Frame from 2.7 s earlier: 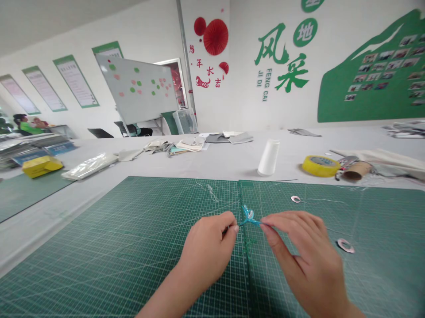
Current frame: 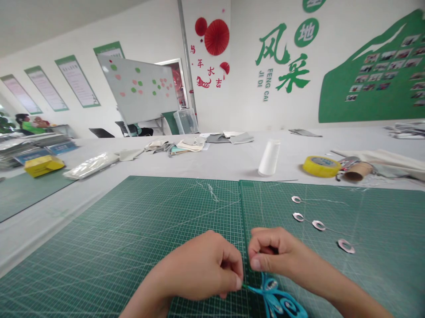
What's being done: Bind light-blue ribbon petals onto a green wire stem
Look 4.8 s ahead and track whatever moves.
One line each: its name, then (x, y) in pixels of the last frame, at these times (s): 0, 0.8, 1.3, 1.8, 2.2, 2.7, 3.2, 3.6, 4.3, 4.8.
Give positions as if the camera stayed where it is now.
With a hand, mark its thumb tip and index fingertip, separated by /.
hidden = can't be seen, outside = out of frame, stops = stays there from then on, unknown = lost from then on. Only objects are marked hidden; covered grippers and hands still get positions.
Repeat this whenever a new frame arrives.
light-blue ribbon flower on green wire stem: (271, 293) (246, 219) (248, 213) (250, 211) (252, 212) (261, 223) (274, 287) (246, 238) (245, 212) (256, 219)
left hand: (234, 284)/(237, 295) (225, 228)/(227, 241) (231, 223)/(232, 237) (239, 225)/(236, 233) (240, 227)/(237, 235) (242, 236)/(242, 247) (236, 280)/(240, 301) (228, 243)/(220, 261) (228, 221)/(226, 240) (238, 227)/(238, 239)
right hand: (246, 261)/(256, 271) (254, 244)/(244, 247) (254, 248)/(246, 245) (252, 239)/(244, 243) (251, 240)/(242, 243) (247, 232)/(249, 248) (247, 251)/(253, 262) (250, 247)/(253, 265) (252, 246)/(246, 255) (246, 231)/(249, 247)

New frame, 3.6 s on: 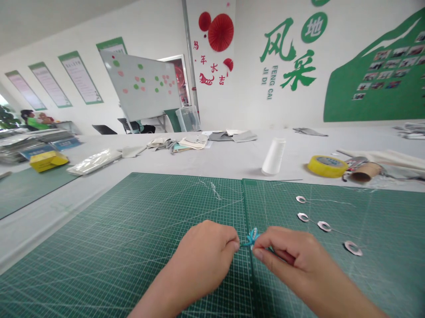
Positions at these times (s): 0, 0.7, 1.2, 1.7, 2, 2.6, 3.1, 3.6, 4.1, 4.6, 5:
light-blue ribbon flower on green wire stem: (252, 238) (252, 212) (264, 219) (288, 299) (268, 266) (252, 211) (254, 207) (291, 290) (260, 242) (255, 211) (262, 210)
left hand: (234, 242)/(226, 261) (234, 221)/(232, 239) (245, 227)/(245, 240) (249, 288)/(251, 307) (238, 257)/(234, 279) (234, 221)/(232, 241) (241, 217)/(241, 230) (256, 279)/(261, 298) (235, 245)/(232, 266) (238, 222)/(240, 234) (248, 223)/(248, 236)
right hand: (257, 248)/(260, 266) (259, 246)/(252, 255) (252, 231)/(256, 248) (255, 255)/(261, 265) (257, 245)/(262, 263) (262, 247)/(252, 254) (259, 235)/(256, 250) (257, 246)/(261, 258) (256, 247)/(258, 264) (264, 241)/(253, 248) (258, 233)/(253, 242)

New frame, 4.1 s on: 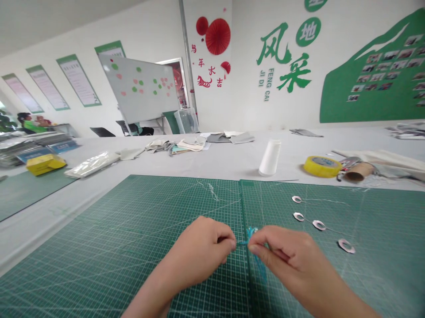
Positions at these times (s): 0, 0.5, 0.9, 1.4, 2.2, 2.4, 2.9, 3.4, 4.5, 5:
light-blue ribbon flower on green wire stem: (254, 240) (249, 211) (255, 210) (283, 286) (261, 199) (264, 201) (293, 257) (271, 275) (263, 204) (295, 283)
left hand: (230, 243)/(227, 264) (233, 222)/(235, 233) (242, 222)/(242, 234) (248, 280)/(254, 295) (246, 211)/(248, 223) (251, 213)/(252, 224) (263, 252)/(265, 265) (242, 265)/(243, 282) (250, 218)/(250, 227) (258, 274)/(263, 287)
right hand: (250, 245)/(252, 261) (257, 239)/(247, 246) (252, 231)/(247, 241) (254, 248)/(257, 257) (268, 228)/(259, 233) (263, 222)/(259, 231) (260, 231)/(263, 244) (256, 246)/(264, 259) (258, 225)/(259, 239) (261, 245)/(264, 255)

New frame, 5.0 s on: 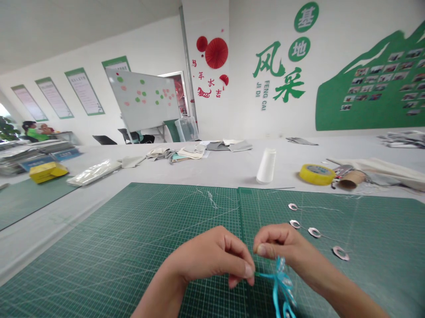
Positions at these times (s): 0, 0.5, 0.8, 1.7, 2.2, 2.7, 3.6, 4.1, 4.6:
light-blue ribbon flower on green wire stem: (281, 281) (261, 261) (252, 222) (281, 265) (263, 254) (248, 211) (282, 283) (261, 256) (248, 208)
left hand: (250, 274)/(254, 285) (237, 256)/(232, 269) (235, 232)/(237, 243) (252, 259)/(255, 270) (240, 252)/(241, 264) (235, 222)/(237, 231) (250, 277)/(256, 291) (236, 252)/(235, 267) (236, 219)/(236, 230)
right hand: (253, 248)/(257, 258) (254, 238)/(256, 252) (256, 240)/(253, 252) (250, 236)/(253, 250) (257, 238)/(258, 253) (258, 235)/(255, 247) (256, 243)/(260, 253) (256, 242)/(257, 256) (259, 234)/(252, 240)

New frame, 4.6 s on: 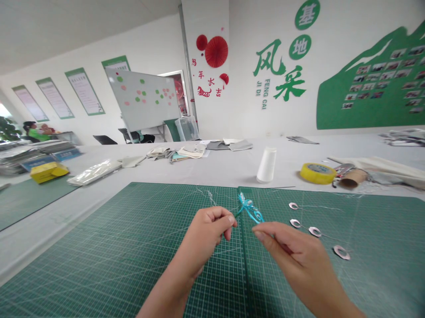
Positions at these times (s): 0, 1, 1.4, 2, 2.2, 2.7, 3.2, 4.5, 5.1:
light-blue ribbon flower on green wire stem: (248, 208) (270, 275) (253, 229) (249, 206) (260, 218) (275, 281) (251, 223) (279, 282) (263, 254)
left hand: (235, 219)/(236, 229) (242, 270)/(244, 284) (234, 238)/(234, 250) (237, 218)/(237, 227) (243, 226)/(243, 237) (244, 275)/(249, 289) (235, 233)/(234, 245) (249, 275)/(255, 291) (241, 250)/(241, 264)
right hand: (259, 234)/(251, 239) (255, 242)/(258, 255) (257, 240)/(255, 253) (255, 231)/(255, 246) (255, 230)/(259, 244) (255, 245)/(261, 259) (257, 241)/(254, 254) (256, 243)/(261, 253) (257, 241)/(257, 255)

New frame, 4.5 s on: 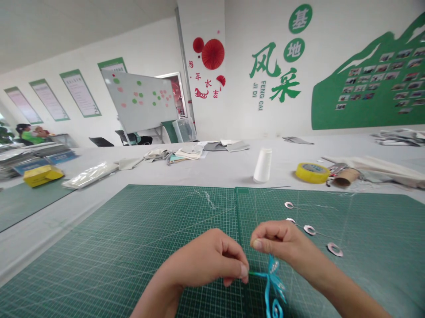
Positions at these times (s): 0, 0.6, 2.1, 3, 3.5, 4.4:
light-blue ribbon flower on green wire stem: (272, 279) (258, 252) (270, 281) (243, 212) (260, 227) (253, 250)
left hand: (244, 273)/(249, 289) (236, 249)/(237, 263) (240, 276)/(246, 292) (230, 223)/(232, 232) (242, 237)/(242, 247) (234, 250)/(234, 262)
right hand: (251, 242)/(256, 252) (251, 239)/(252, 254) (250, 243)/(256, 257) (251, 234)/(251, 251) (248, 231)/(252, 245) (249, 241)/(251, 258)

